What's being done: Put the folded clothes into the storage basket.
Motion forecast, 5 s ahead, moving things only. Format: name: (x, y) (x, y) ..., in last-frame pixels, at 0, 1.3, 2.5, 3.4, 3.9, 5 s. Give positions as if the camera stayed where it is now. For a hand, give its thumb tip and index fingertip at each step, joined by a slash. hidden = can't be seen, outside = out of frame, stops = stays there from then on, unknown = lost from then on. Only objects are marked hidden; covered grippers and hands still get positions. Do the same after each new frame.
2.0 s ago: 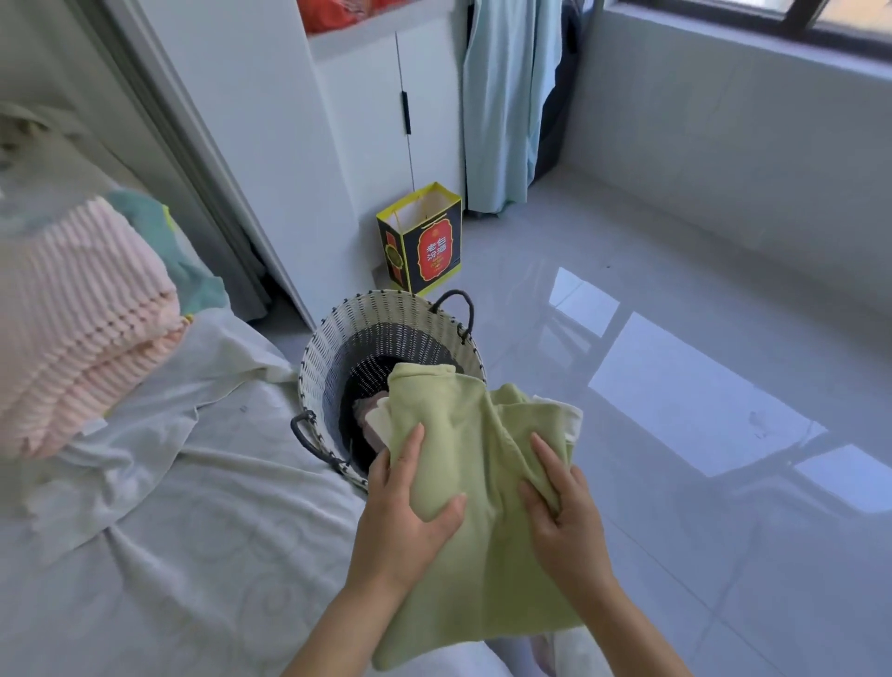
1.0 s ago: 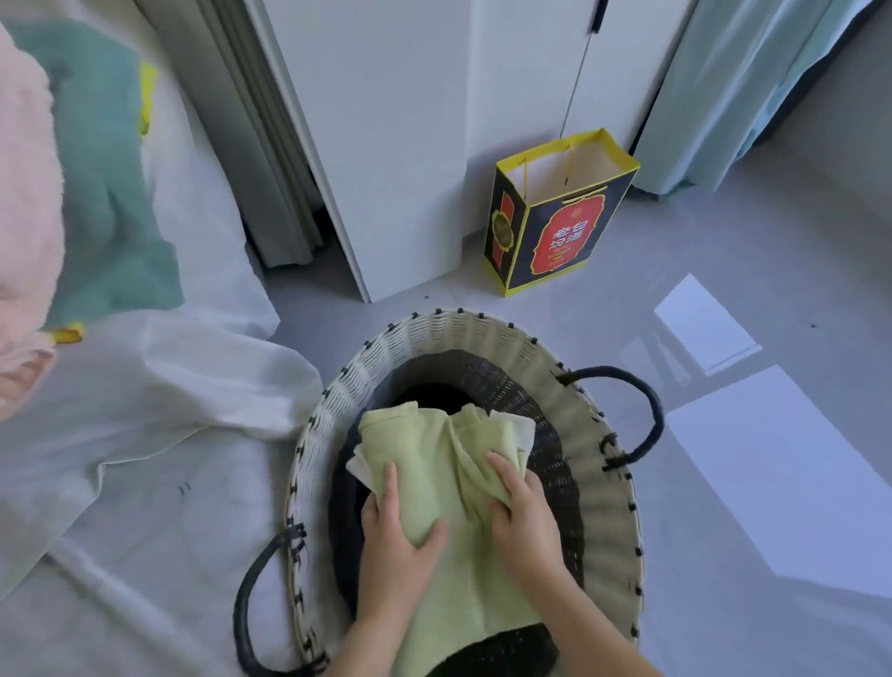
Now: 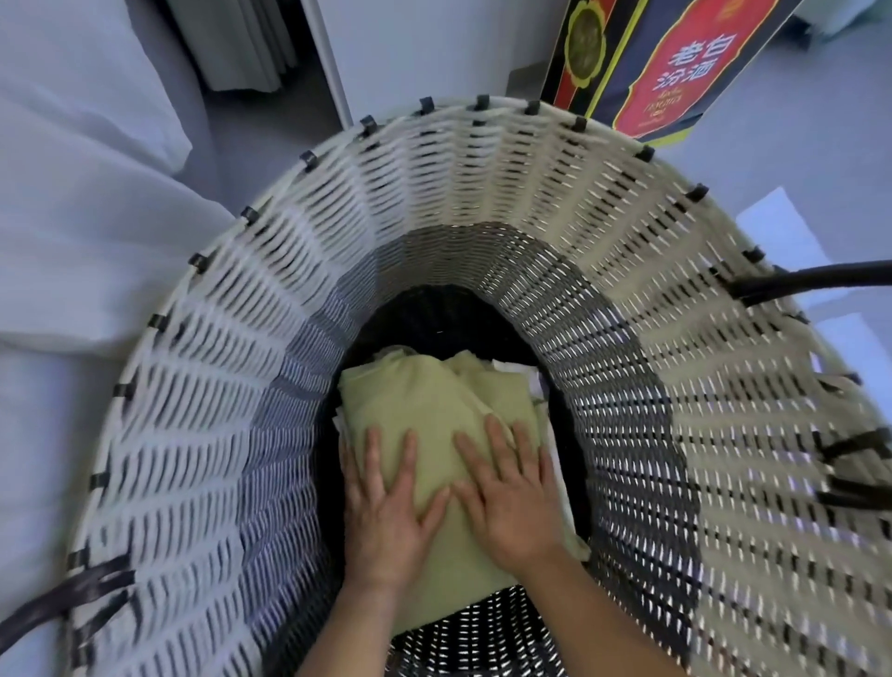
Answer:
folded light green clothes: (449, 482) (454, 552) stops

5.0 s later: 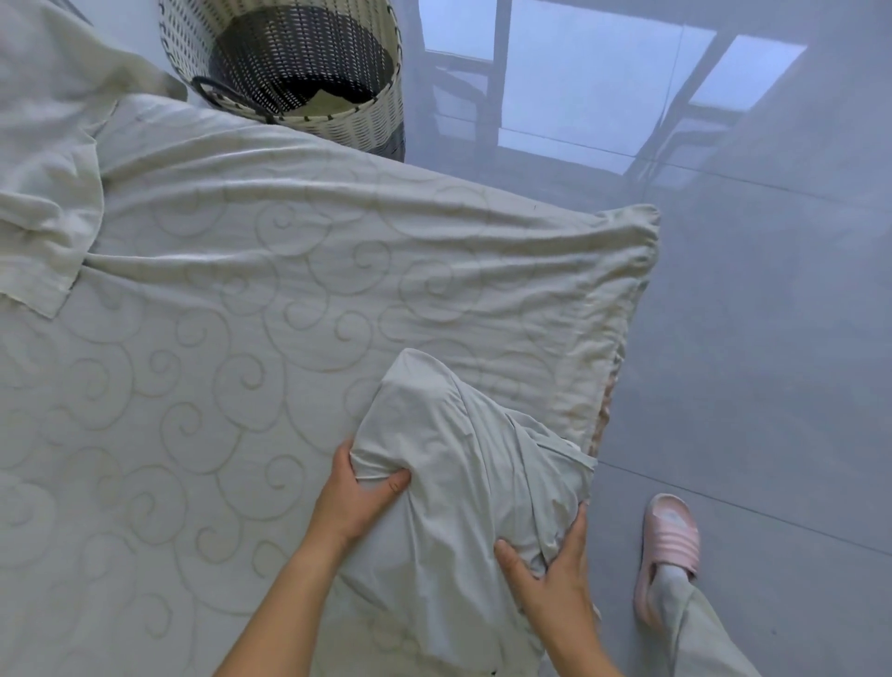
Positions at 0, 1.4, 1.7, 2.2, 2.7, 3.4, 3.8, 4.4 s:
folded light grey garment: (467, 510) (548, 450) (699, 356) outside outside outside outside outside
left hand: (411, 472)/(365, 436) (506, 467)/(481, 375) (620, 374)/(577, 244) outside outside outside outside (269, 35)/(239, 19)
right hand: (490, 544)/(584, 497) (580, 454)/(605, 395) (733, 368)/(805, 273) outside outside outside outside outside

